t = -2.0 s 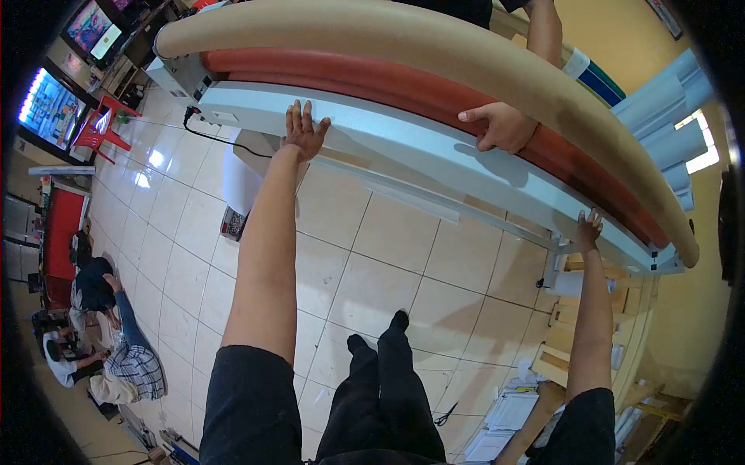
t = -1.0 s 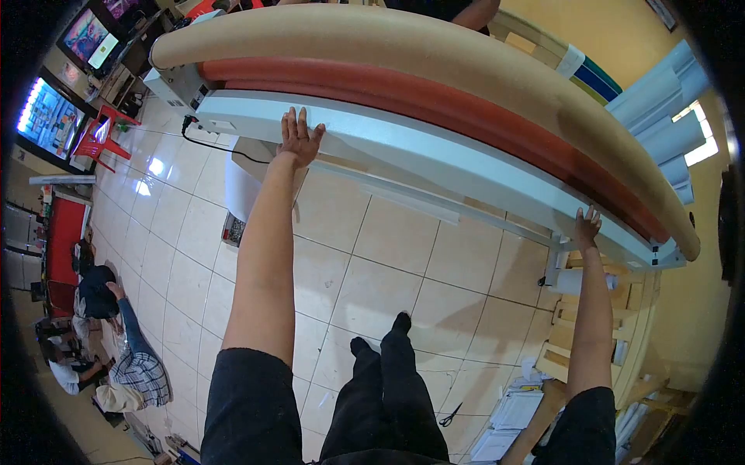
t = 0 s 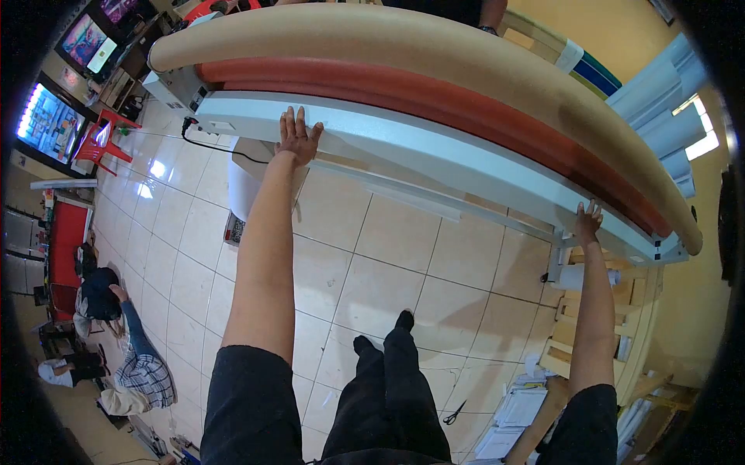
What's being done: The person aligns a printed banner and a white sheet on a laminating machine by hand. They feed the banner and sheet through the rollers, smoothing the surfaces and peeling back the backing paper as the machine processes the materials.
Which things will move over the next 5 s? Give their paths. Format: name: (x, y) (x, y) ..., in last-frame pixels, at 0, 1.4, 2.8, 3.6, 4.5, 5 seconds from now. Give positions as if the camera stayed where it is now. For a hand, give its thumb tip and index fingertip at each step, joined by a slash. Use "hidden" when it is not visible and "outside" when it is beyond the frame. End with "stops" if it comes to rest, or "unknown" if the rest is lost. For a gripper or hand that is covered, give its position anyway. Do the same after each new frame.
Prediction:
printed pink banner: hidden hidden (460, 124) (493, 137) (479, 135) (461, 129)
right hand: (577, 204)/(591, 200) (574, 207)/(586, 201) (575, 210)/(578, 201) (561, 176)/(566, 178) (561, 177)/(566, 175) (559, 180)/(564, 184)

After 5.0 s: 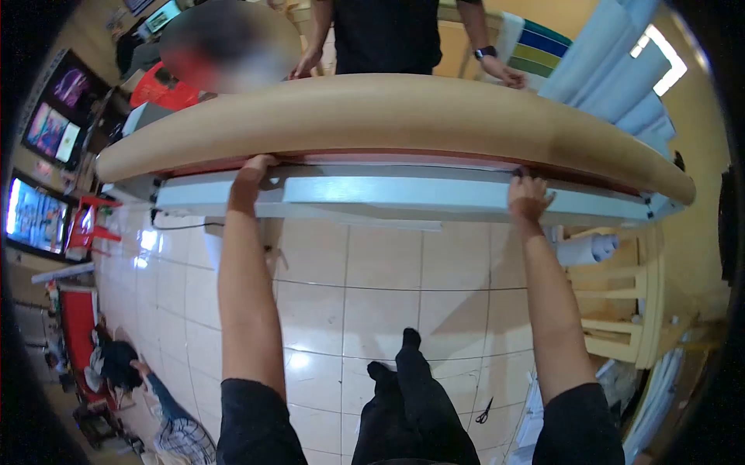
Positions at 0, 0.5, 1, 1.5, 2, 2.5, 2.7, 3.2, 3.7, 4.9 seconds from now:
large white laminating sheet: hidden (426, 78) (433, 75) (442, 72) (428, 69) (406, 68) (400, 68) (408, 83) (412, 87) (409, 59)
printed pink banner: (396, 160) (420, 160) (421, 161) (427, 161) (423, 160) (419, 164) (407, 165) hidden hidden hidden
left hand: (273, 159)/(277, 161) (294, 144)/(302, 144) (471, 168)/(470, 173) (483, 167)/(485, 165) (380, 161)/(369, 143) (365, 165)/(363, 147) (350, 168)/(360, 153) (284, 155)/(285, 155) (268, 147)/(272, 148) (274, 149)/(278, 152)
right hand: (518, 179)/(525, 180) (519, 177)/(527, 174) (533, 186)/(544, 176) (529, 184)/(544, 172) (514, 177)/(527, 169) (459, 181)/(465, 166) (415, 178)/(415, 173) (490, 169)/(491, 164) (528, 164)/(525, 165) (529, 161)/(523, 165)

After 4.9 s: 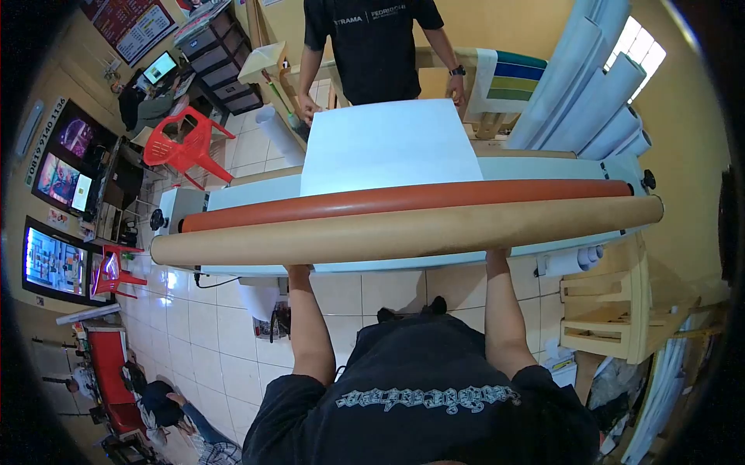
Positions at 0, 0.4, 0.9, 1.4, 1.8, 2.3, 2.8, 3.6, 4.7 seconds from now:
large white laminating sheet: (390, 149) (383, 120) (376, 95) (377, 96) (379, 99) (392, 150) (395, 192) (376, 232) (396, 287)
left hand: (296, 233)/(300, 234) (294, 233)/(298, 234) (294, 236)/(298, 237) (299, 234)/(302, 240) (293, 235)/(299, 242) (306, 237)/(296, 227) (269, 257)/(267, 261) (224, 272)/(232, 259) (251, 371)/(281, 358)
right hand: (494, 217)/(492, 218) (493, 217)/(491, 219) (489, 217)/(487, 219) (488, 218)/(485, 221) (489, 220)/(486, 222) (489, 220)/(486, 222) (505, 228)/(505, 228) (573, 236)/(565, 224) (566, 336)/(532, 331)

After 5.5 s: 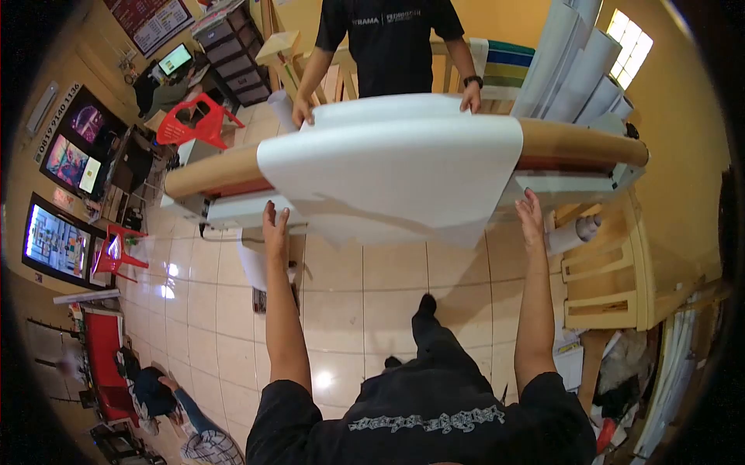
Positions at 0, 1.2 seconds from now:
left hand: (285, 209)/(271, 202) (292, 214)/(292, 216)
right hand: (518, 200)/(525, 191) (491, 201)/(491, 198)

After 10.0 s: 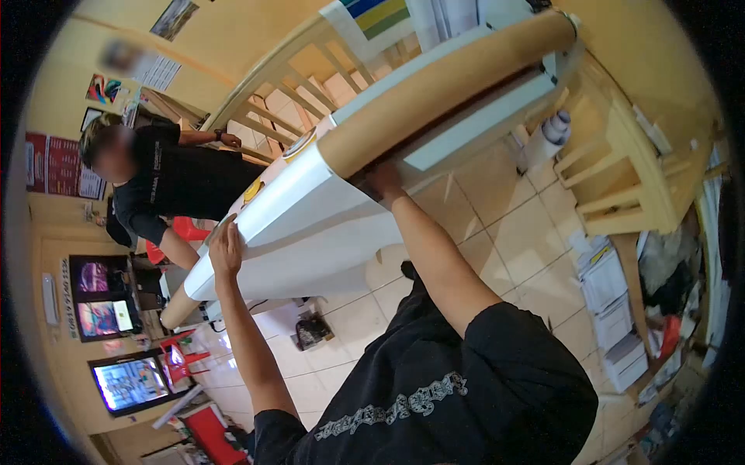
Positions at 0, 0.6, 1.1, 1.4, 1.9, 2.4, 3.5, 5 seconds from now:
large white laminating sheet: (297, 221) (296, 228) (297, 233) (299, 236) (299, 234) (303, 235) (282, 219) (284, 205)
printed pink banner: (279, 166) (272, 173) stops
left hand: (230, 223)/(233, 217) (234, 232)/(231, 220) (243, 240)/(228, 225) (251, 246)/(228, 233) (222, 224)/(223, 231) (234, 205)/(221, 195) (239, 238)/(228, 225) (235, 227)/(232, 220)
right hand: (366, 168)/(369, 161) (364, 180)/(370, 179) (370, 186)/(377, 183) (372, 191)/(378, 190) (376, 194)/(377, 194) (386, 203)/(385, 202) (389, 210)/(389, 209) (395, 208)/(399, 199)

